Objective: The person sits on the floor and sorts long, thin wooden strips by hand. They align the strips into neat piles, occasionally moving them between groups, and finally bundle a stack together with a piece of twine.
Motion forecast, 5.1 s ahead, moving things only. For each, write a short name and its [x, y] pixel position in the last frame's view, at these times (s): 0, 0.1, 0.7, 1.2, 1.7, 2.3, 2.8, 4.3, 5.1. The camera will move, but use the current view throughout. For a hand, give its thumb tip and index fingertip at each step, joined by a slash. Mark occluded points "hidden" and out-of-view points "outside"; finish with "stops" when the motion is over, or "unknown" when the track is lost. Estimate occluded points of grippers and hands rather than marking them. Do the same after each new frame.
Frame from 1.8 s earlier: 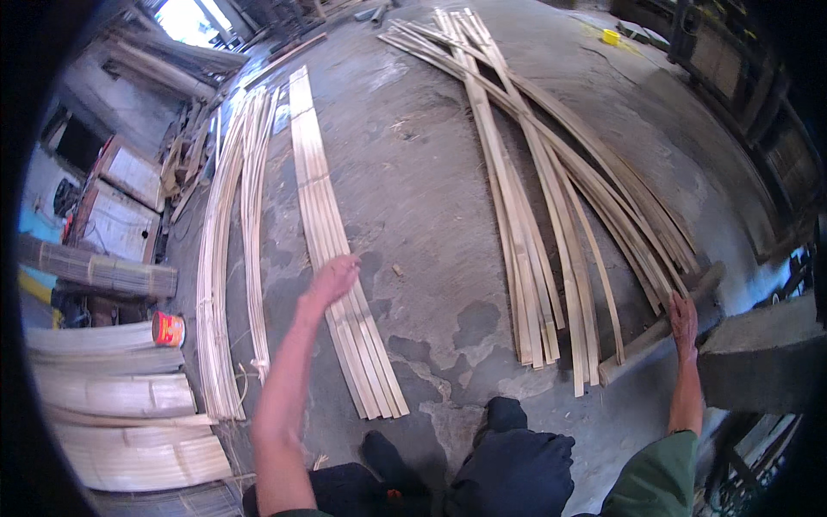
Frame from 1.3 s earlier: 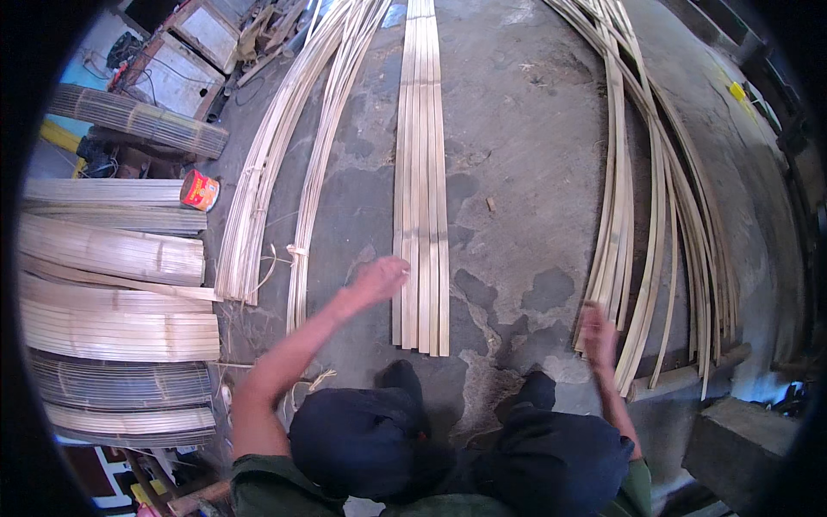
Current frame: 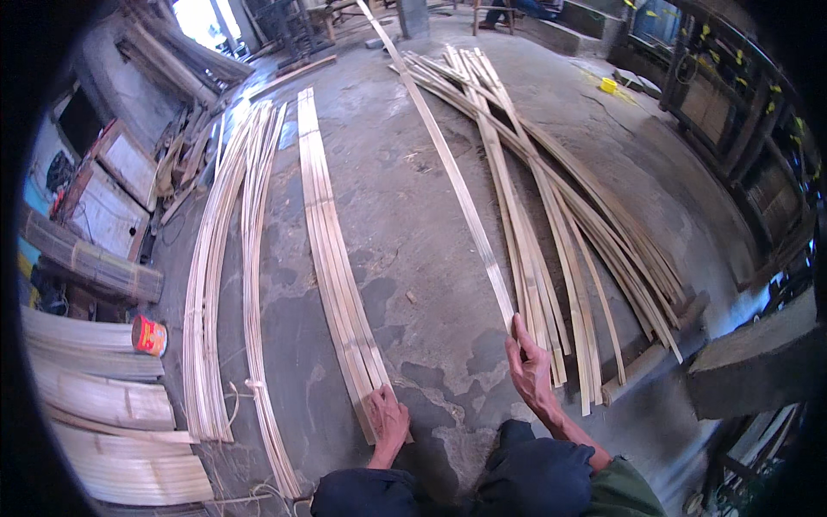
long thin wooden strip: [448, 162] [469, 155] [506, 192] hidden hidden hidden hidden hidden hidden
long thin wooden strip: [339, 252] [339, 252] [339, 252] [349, 273] [367, 247] [559, 174] [606, 186] hidden hidden
long thin wooden strip: hidden hidden hidden hidden [339, 257] [339, 257] [339, 257] [345, 275] [527, 185]
left hand: [400, 406]/[386, 388] [399, 404]/[385, 388] [398, 402]/[386, 387] [428, 398]/[406, 380] [423, 390]/[413, 372] [412, 413]/[413, 402] [433, 445]/[436, 427] [387, 419]/[374, 408] [386, 419]/[371, 400]
right hand: [512, 342]/[521, 315] [519, 342]/[528, 315] [531, 332]/[539, 317] [459, 384]/[457, 374] [445, 366]/[443, 365] [603, 294]/[608, 278] [655, 271]/[655, 259] [394, 406]/[398, 400] [555, 337]/[566, 315]

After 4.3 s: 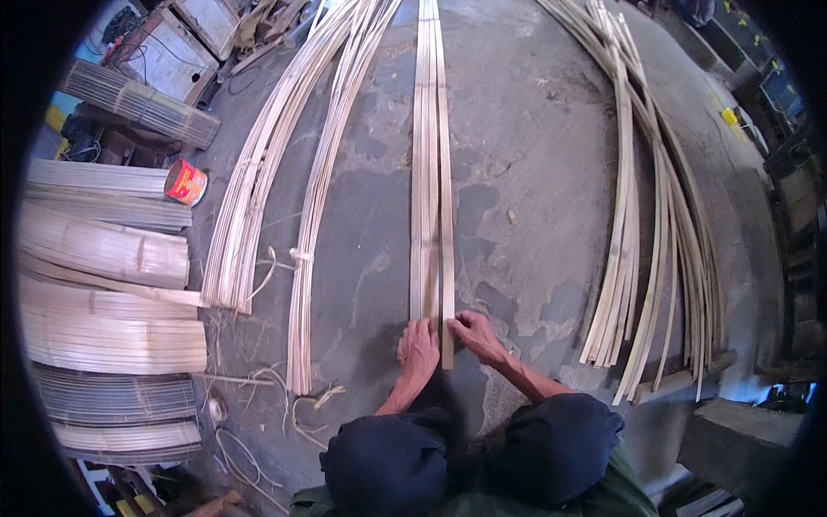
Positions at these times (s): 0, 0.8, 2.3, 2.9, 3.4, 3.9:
long thin wooden strip: [445, 168] [663, 167] hidden hidden hidden hidden
long thin wooden strip: [433, 168] [433, 168] [440, 173] [594, 109] [681, 190] [696, 204]
left hand: [436, 335]/[427, 319] [433, 333]/[426, 309] [428, 315]/[420, 303] [428, 312]/[426, 310] [421, 310]/[416, 306] [421, 310]/[416, 308]
right hand: [449, 323]/[452, 318] [636, 320]/[651, 304] [438, 319]/[438, 319] [624, 263]/[632, 246] [684, 316]/[692, 306] [714, 326]/[718, 318]

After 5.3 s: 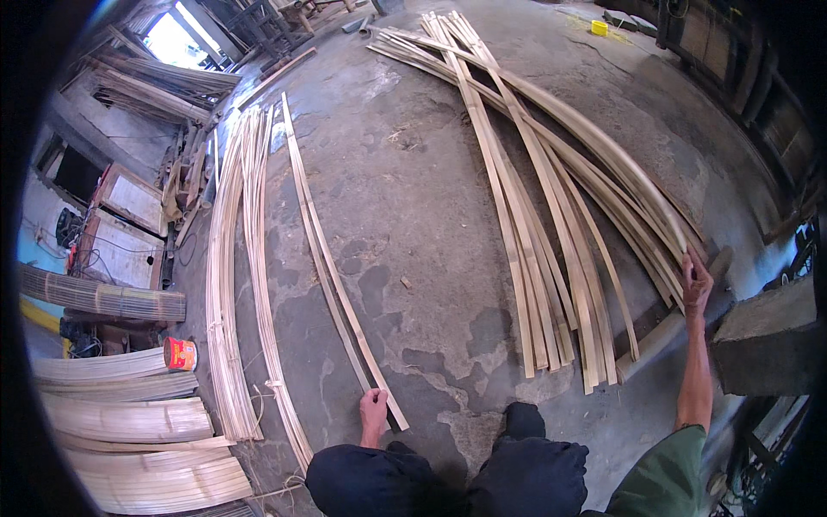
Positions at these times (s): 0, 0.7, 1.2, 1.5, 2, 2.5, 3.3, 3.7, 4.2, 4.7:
long thin wooden strip: [592, 132] [584, 165] [583, 165] [586, 165] hidden hidden hidden hidden hidden hidden
long thin wooden strip: [326, 256] [326, 256] [326, 256] [326, 256] [334, 256] [365, 207] [614, 135] [503, 139] [497, 155] [494, 159]
long thin wooden strip: [315, 256] [315, 256] [315, 256] [315, 256] [315, 256] [315, 256] [315, 256] [315, 256] [320, 259] [332, 262]
left hand: [383, 392]/[382, 393] [384, 391]/[384, 391] [383, 391]/[383, 392] [385, 390]/[384, 390] [383, 379]/[392, 384] [407, 365]/[423, 353] [394, 369]/[393, 362] [389, 382]/[385, 374] [382, 386]/[363, 376] [386, 375]/[381, 369]
right hand: [687, 258]/[691, 247] [674, 286]/[676, 276] [667, 280]/[670, 270] [674, 279]/[676, 268] [650, 285]/[649, 280] [401, 353]/[393, 341] [585, 282]/[603, 238] [546, 287]/[553, 258] [532, 269]/[536, 248] [512, 296]/[518, 275]

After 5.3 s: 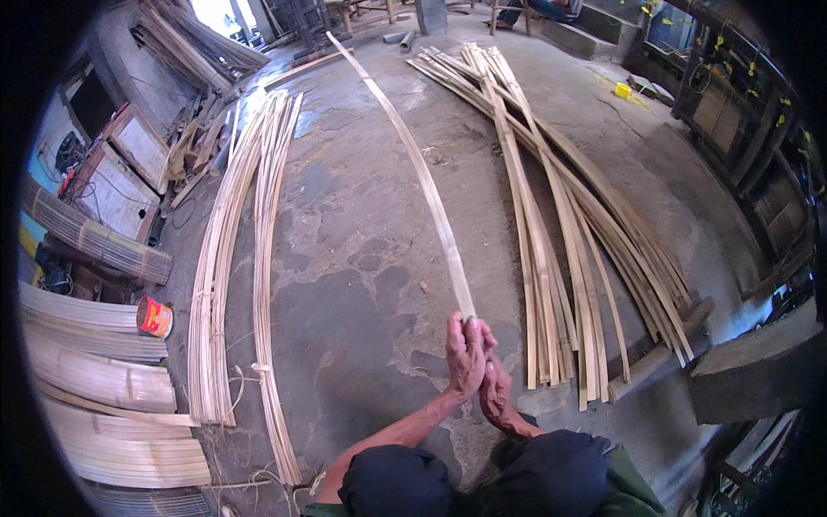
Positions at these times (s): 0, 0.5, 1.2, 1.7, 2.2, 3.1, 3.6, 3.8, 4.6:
long thin wooden strip: [426, 181] [573, 204] [599, 191] [608, 184] [607, 184] hidden hidden hidden hidden
narrow bundle of wooden strips: [264, 271] [264, 271] [264, 271] [264, 271] [264, 271] [264, 271] [264, 271] [262, 304] [294, 312]
piece of straw-coloured twine: [261, 368] [261, 368] [261, 368] [261, 368] [261, 368] [261, 368] [261, 368] [261, 368] [332, 427]
left hand: [477, 322]/[477, 319] [458, 375]/[461, 370] [434, 431]/[436, 419] [431, 461]/[439, 439] [416, 463]/[425, 443] [425, 473]/[437, 445] [325, 434]/[294, 425] [303, 438]/[275, 432] [375, 501]/[353, 500]
right hand: [488, 363]/[479, 351] [620, 301]/[616, 301] [663, 284]/[663, 286] [682, 270]/[685, 263] [674, 286]/[680, 281] [681, 302]/[686, 294] [642, 254]/[644, 240] [582, 244]/[576, 228] [306, 332]/[314, 343]

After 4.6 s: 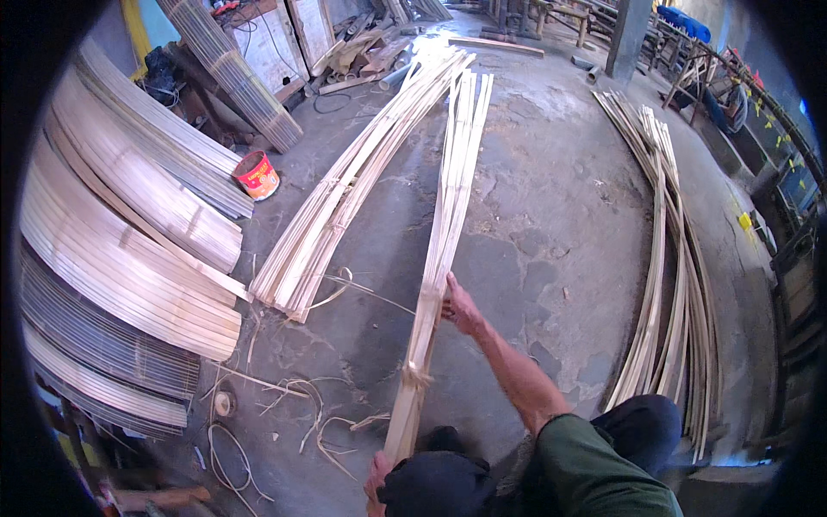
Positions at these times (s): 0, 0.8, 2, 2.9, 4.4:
narrow bundle of wooden strips: [441, 252] [477, 231] [507, 268] [524, 278] [524, 278]
piece of straw-coloured twine: [416, 375] [414, 414] [498, 309] [524, 328] [518, 322]
left hand: [413, 464]/[385, 453] [430, 471]/[420, 455] [489, 398]/[476, 387] [488, 346]/[483, 317] [518, 329]/[513, 317]
right hand: [448, 276]/[439, 289] [447, 288]/[450, 286] [525, 303]/[527, 300] [537, 338]/[540, 327] [522, 327]/[523, 336]

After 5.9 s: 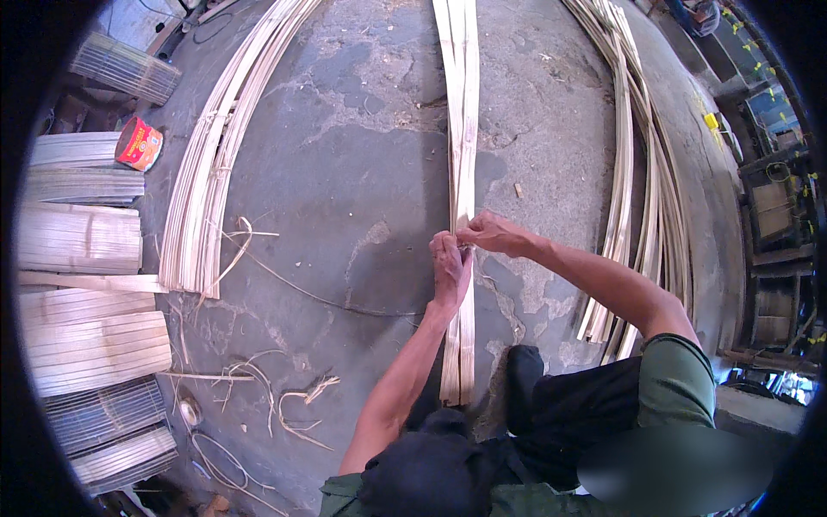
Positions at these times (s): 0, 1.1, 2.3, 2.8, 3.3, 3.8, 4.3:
narrow bundle of wooden strips: [463, 174] [463, 174] [463, 174] [463, 174] [482, 167] [495, 162] [477, 141]
piece of straw-coloured twine: [463, 240] [461, 244] [465, 260] [445, 264] [445, 255] [340, 272] hidden
left hand: [468, 250]/[459, 242] [474, 255]/[462, 243] [451, 251]/[448, 252] [415, 264]/[433, 270] [427, 255]/[442, 262] [301, 308]/[299, 297] [358, 334]/[338, 314]
right hand: [459, 232]/[470, 245] [476, 242]/[471, 245] [501, 259]/[501, 252] [481, 313]/[481, 307] [454, 310]/[450, 313] [471, 287]/[468, 291] [443, 270]/[445, 258]

